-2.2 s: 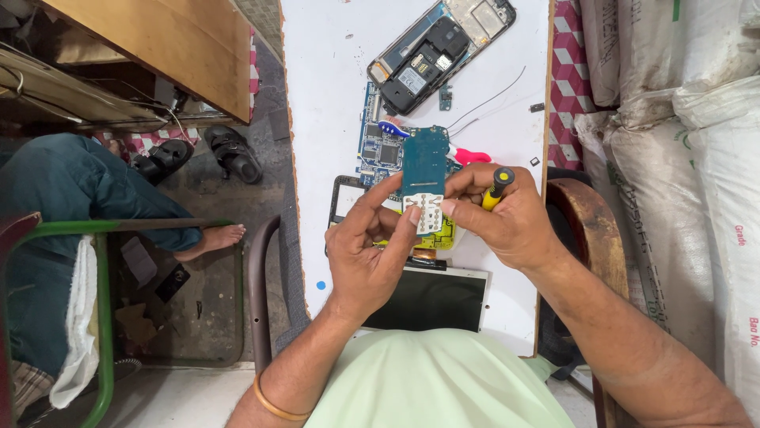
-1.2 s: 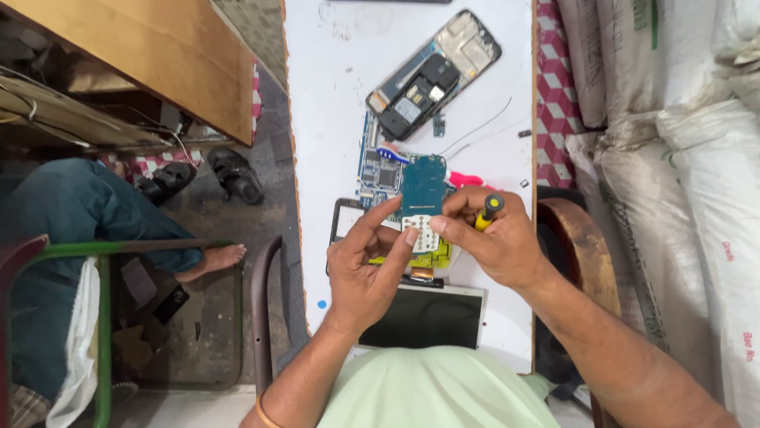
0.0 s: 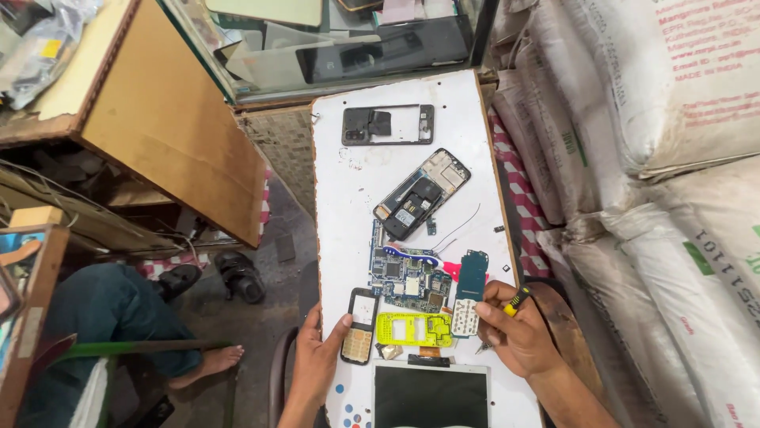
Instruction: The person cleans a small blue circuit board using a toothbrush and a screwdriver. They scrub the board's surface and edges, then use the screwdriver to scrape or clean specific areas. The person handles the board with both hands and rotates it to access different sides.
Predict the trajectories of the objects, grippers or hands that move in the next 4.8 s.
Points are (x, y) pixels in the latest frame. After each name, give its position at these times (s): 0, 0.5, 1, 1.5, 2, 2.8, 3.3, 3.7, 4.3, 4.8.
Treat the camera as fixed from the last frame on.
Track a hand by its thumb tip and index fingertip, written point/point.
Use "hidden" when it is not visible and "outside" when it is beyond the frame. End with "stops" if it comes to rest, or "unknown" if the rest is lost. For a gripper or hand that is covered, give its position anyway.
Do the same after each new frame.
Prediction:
small blue circuit board with white keypad: (470, 292) (478, 274) (492, 262) (494, 263) (525, 256) (452, 321) (438, 312) (453, 308) (469, 306) (438, 319)
yellow and black screwdriver: (508, 311) (516, 302) (525, 280) (528, 281) (554, 287) (506, 345) (489, 341) (499, 337) (509, 335) (492, 343)
left hand: (346, 319)/(341, 304) (330, 306)/(339, 298) (324, 308)/(332, 298) (328, 314)/(333, 300) (301, 347)/(294, 329) (278, 399)/(263, 368) (278, 390)/(264, 360) (279, 380)/(264, 360) (372, 379)/(365, 367) (407, 368)/(396, 334)
right hand: (482, 307)/(485, 310) (489, 287)/(492, 296) (499, 271)/(499, 278) (501, 277)/(499, 281) (528, 270)/(530, 273) (471, 337)/(466, 334) (453, 334)/(448, 327) (465, 331)/(466, 328) (479, 325)/(483, 321) (454, 339)/(454, 334)

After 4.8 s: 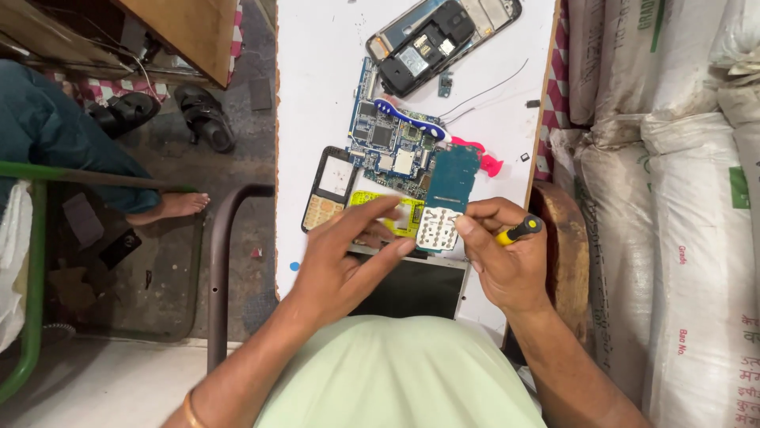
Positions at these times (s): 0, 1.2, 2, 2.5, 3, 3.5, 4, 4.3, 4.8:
small blue circuit board with white keypad: (448, 197) (429, 203) (433, 215) (420, 218) (414, 225) (418, 199) (421, 197) (422, 197) (422, 206)
yellow and black screwdriver: (509, 235) (500, 238) (498, 241) (488, 245) (482, 247) (501, 234) (500, 236) stops
left hand: (400, 247)/(393, 206) (409, 239)/(409, 220) (415, 243)/(417, 234) (405, 237)/(401, 241) (411, 238)/(393, 250) (400, 231)/(412, 210) (399, 232)/(413, 208) (398, 233)/(409, 207) (403, 240)/(411, 220)
right hand: (463, 224)/(462, 218) (454, 233)/(444, 218) (453, 234)/(454, 229) (440, 240)/(439, 231) (435, 248)/(433, 239) (449, 231)/(445, 202) (449, 237)/(442, 206) (447, 240)/(441, 213) (448, 236)/(440, 218)

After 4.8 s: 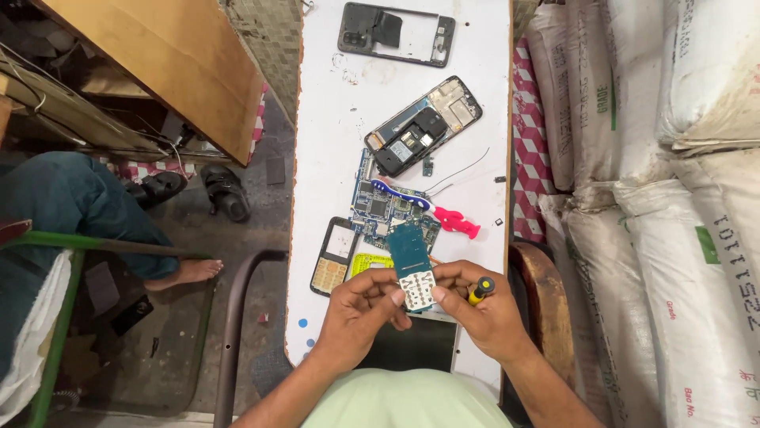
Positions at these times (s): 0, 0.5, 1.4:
small blue circuit board with white keypad: (412, 267) (411, 267) (386, 280)
yellow and black screwdriver: (477, 294) (476, 298) (460, 319)
left hand: (397, 298)/(404, 280) (401, 294)/(403, 261) (412, 294)/(418, 274)
right hand: (436, 293)/(429, 277) (432, 298)/(426, 280) (429, 302)/(412, 287)

